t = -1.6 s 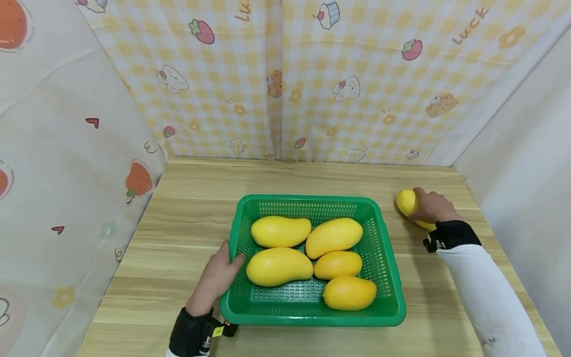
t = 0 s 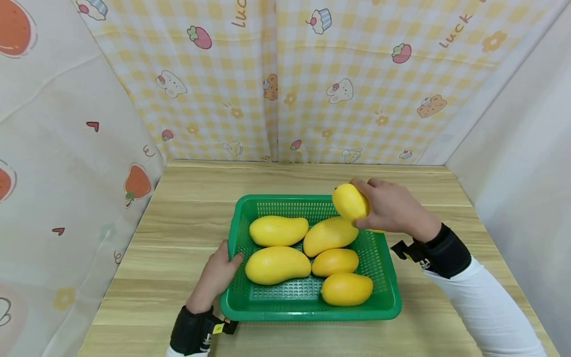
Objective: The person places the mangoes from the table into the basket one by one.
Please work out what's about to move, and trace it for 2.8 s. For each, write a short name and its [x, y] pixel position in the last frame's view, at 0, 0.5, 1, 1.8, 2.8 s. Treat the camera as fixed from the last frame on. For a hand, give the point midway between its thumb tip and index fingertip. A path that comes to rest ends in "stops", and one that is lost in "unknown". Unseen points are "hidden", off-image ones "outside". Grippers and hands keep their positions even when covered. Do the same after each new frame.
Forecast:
large yellow mango: [356, 206] [334, 231] [304, 260] [276, 290] hidden
right hand: [350, 205] [327, 228] [296, 261] [264, 291] unknown

